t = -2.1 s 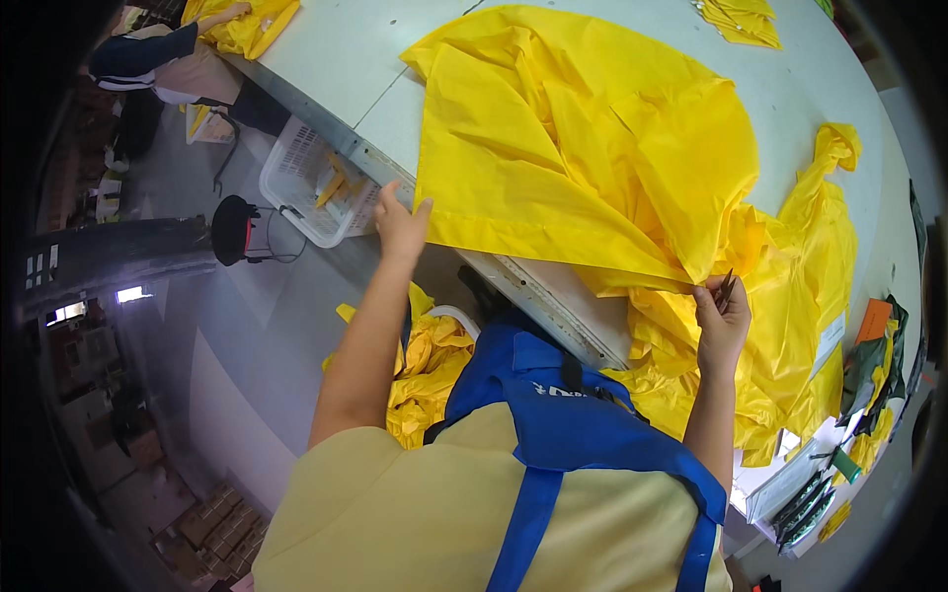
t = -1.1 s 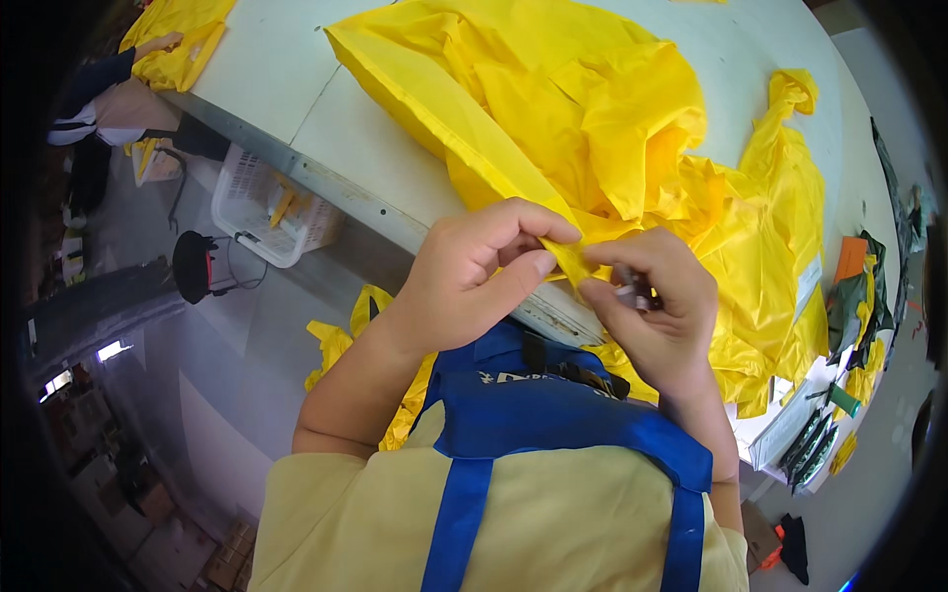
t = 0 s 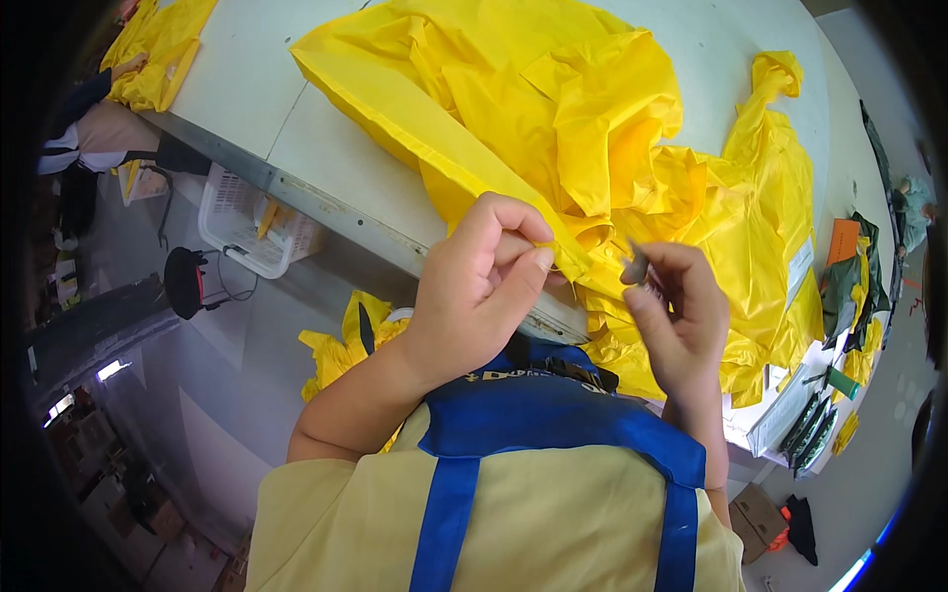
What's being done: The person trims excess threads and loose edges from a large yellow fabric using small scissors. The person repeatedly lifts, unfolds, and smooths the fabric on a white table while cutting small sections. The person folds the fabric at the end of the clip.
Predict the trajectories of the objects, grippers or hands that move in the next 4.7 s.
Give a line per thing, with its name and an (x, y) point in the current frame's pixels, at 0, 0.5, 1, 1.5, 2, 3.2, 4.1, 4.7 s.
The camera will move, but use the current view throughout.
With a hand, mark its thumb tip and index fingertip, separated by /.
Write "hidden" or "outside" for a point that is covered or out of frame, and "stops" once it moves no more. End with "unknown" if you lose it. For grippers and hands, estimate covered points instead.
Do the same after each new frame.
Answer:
yellow raincoat: (615, 170) (626, 175) (626, 171) (628, 170) (630, 170) (631, 175) stops
small thread snips: (638, 268) (604, 280) (604, 279) (641, 258) (615, 287) (606, 296) (604, 301) (605, 309)
left hand: (540, 263)/(540, 237) (547, 264)/(540, 240) (546, 272)/(533, 252) (545, 275)/(533, 252) (547, 274)/(539, 247) (561, 269)/(558, 248) (565, 273)/(559, 257) (571, 276)/(564, 256)
right hand: (622, 293)/(640, 255) (603, 308)/(626, 277) (597, 307)/(617, 277) (621, 284)/(640, 255) (609, 315)/(626, 276) (602, 325)/(606, 286) (607, 335)/(608, 296) (604, 336)/(600, 303)

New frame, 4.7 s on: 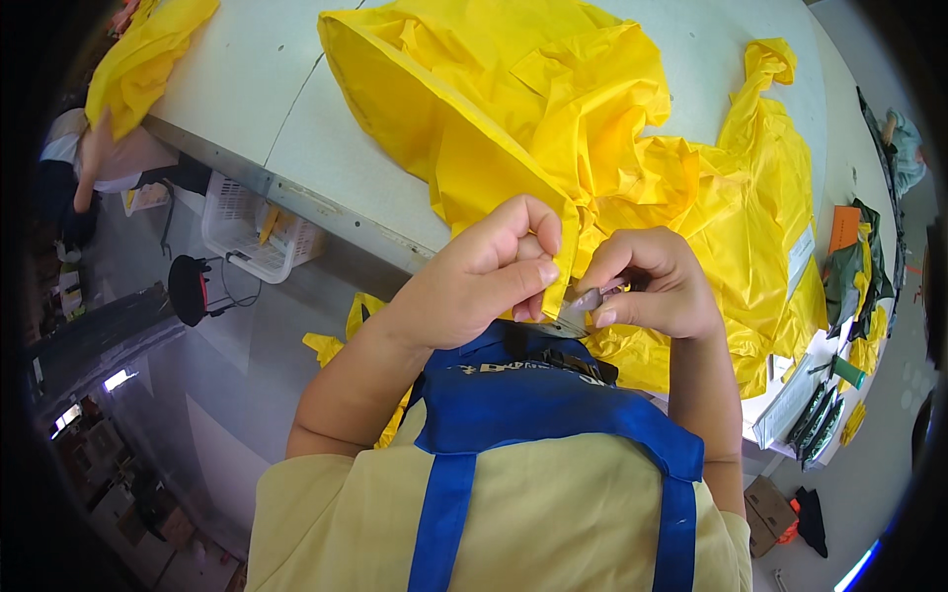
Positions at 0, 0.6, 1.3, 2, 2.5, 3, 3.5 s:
yellow raincoat: (615, 166) (619, 165) (591, 174) (568, 166) (705, 220) (763, 274) (780, 284)
small thread snips: (592, 299) (587, 309) (501, 316) (585, 293) (609, 274) (680, 263) (651, 295)
left hand: (556, 267)/(549, 248) (556, 260)/(548, 242) (427, 101)/(395, 51) (383, 182)/(360, 119) (499, 263)/(536, 240) (589, 297)/(585, 261) (611, 315)/(614, 280)
right hand: (592, 325)/(587, 293) (594, 328)/(611, 296) (491, 324)/(483, 303) (557, 307)/(555, 282) (580, 248)/(581, 225) (662, 278)/(682, 241) (642, 314)/(677, 286)

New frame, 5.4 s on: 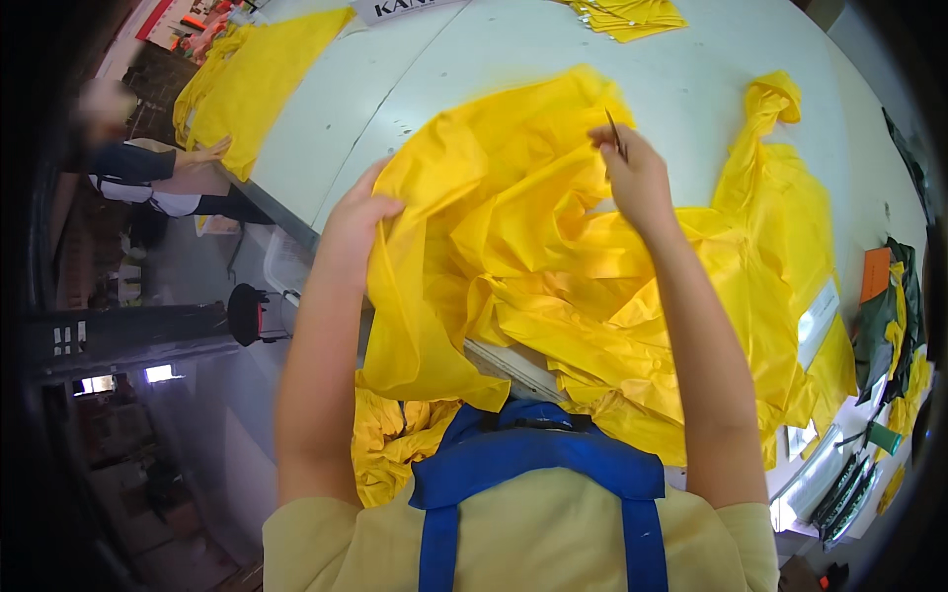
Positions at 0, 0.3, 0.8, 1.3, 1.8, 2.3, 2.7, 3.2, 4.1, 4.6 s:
yellow raincoat: (592, 274) (547, 258) (533, 239) (550, 234) (550, 253) (565, 267) (522, 248) (586, 196) (519, 142) (607, 93)
small thread snips: (616, 138) (595, 108) (716, 173) (809, 205) hidden hidden hidden hidden hidden hidden
left hand: (399, 199)/(413, 156) (322, 221)/(354, 209) (225, 244)/(261, 220) (205, 245)/(240, 219) (249, 148)/(262, 122) (317, 193)/(319, 144) (253, 47)/(270, 40) (313, 132)/(327, 128) (225, 53)/(246, 41) unknown
right hand: (602, 151)/(593, 140) (588, 108)/(598, 111) (675, 179)/(684, 176) (776, 211)/(781, 203) (731, 115)/(712, 100) (722, 455)/(722, 452) (889, 440)/(892, 433) (698, 424)/(695, 409) unknown

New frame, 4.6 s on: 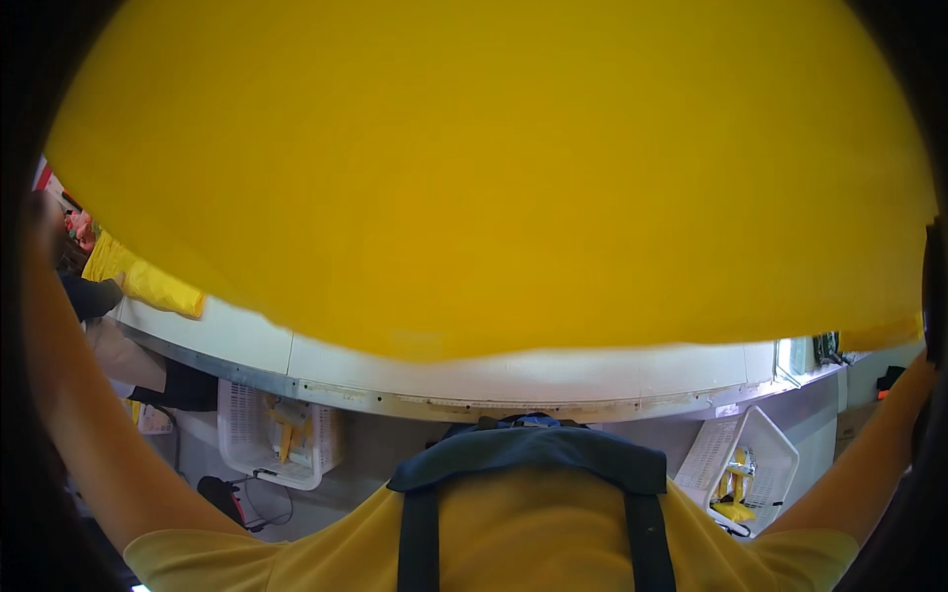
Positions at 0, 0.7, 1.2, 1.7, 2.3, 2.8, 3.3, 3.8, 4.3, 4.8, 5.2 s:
yellow raincoat: (489, 178) (524, 178) (532, 228) (518, 175) (504, 272) (531, 274) (553, 270) (568, 276) (563, 290) (573, 271) (547, 270)
right hand: (909, 265)/(905, 257) (683, 98)/(679, 91) (736, 325)/(731, 337) (782, 234)/(783, 227) (696, 391)/(705, 384) (723, 271)/(725, 276) (735, 288)/(751, 282) (729, 369)/(741, 368) (652, 445)/(656, 443) (654, 351)/(651, 325) (709, 314)/(704, 304)

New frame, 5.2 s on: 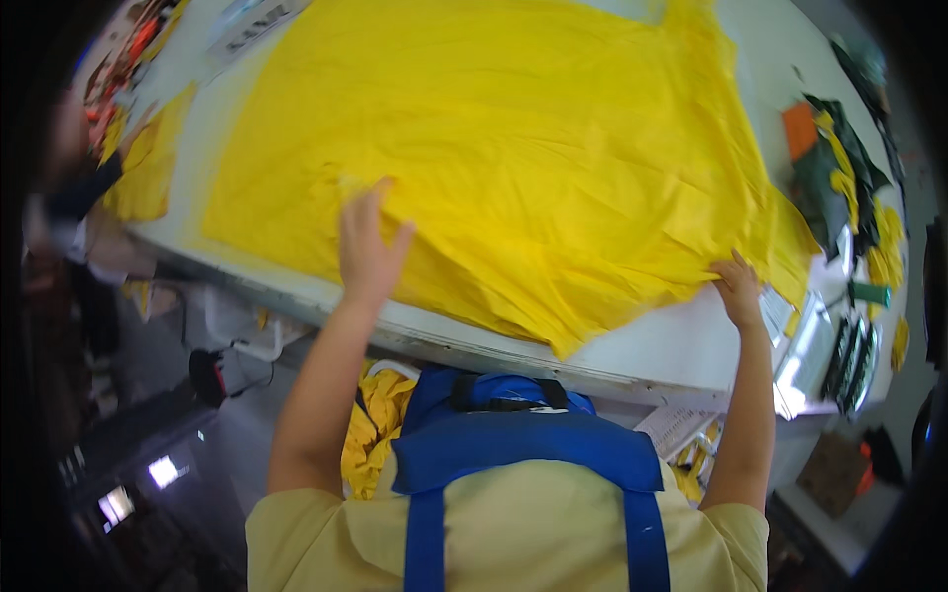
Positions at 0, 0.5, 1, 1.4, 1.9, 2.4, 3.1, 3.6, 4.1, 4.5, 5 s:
yellow raincoat: (504, 163) (456, 181) (422, 165) (421, 174) (471, 168) (487, 167) (475, 182) (471, 188) (507, 183) (517, 177) (501, 185)
left hand: (403, 221)/(384, 184) (343, 235)/(320, 230) (367, 300)/(393, 260) (450, 328)/(448, 290) (390, 254)/(394, 238) (348, 235)/(341, 231) (324, 244)/(316, 235) (276, 219)/(279, 214) (302, 253)/(291, 244) (554, 372)/(569, 359) (536, 354)/(547, 333)
right hand: (716, 284)/(714, 267) (653, 234)/(651, 215) (480, 278)/(442, 212) (490, 368)/(519, 281) (442, 363)/(447, 357) (731, 284)/(727, 262) (638, 283)/(652, 265) (547, 337)/(571, 280) (614, 304)/(634, 273) (745, 262)/(744, 258) (735, 242)/(744, 234)

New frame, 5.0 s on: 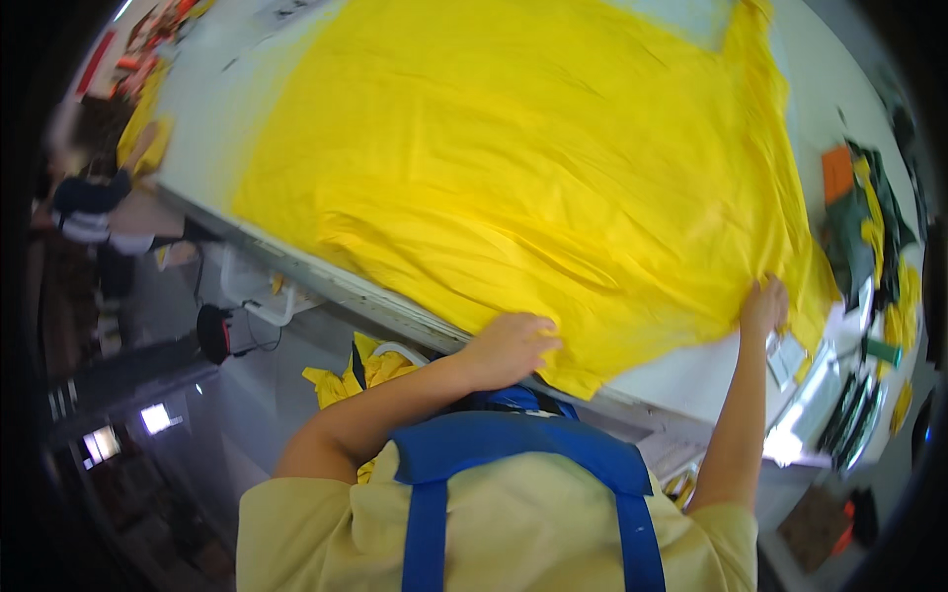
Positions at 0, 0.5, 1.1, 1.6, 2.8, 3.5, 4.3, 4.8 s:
yellow raincoat: (533, 185) (482, 169) (515, 163) (562, 182) (458, 187) (436, 174) (562, 184) (472, 173)
left hand: (540, 359)/(555, 340) (329, 228)/(332, 222) (328, 238)/(332, 227) (254, 210)/(269, 201) (287, 220)/(278, 228) (260, 144)/(263, 145) (468, 214)/(474, 176) (413, 202)/(396, 167)
right hand: (758, 281)/(768, 275) (567, 290)/(598, 260) (587, 293)/(616, 268) (763, 294)/(761, 293) (628, 385)/(629, 364) (745, 257)/(756, 254) (749, 306)/(750, 320) (670, 249)/(686, 223)

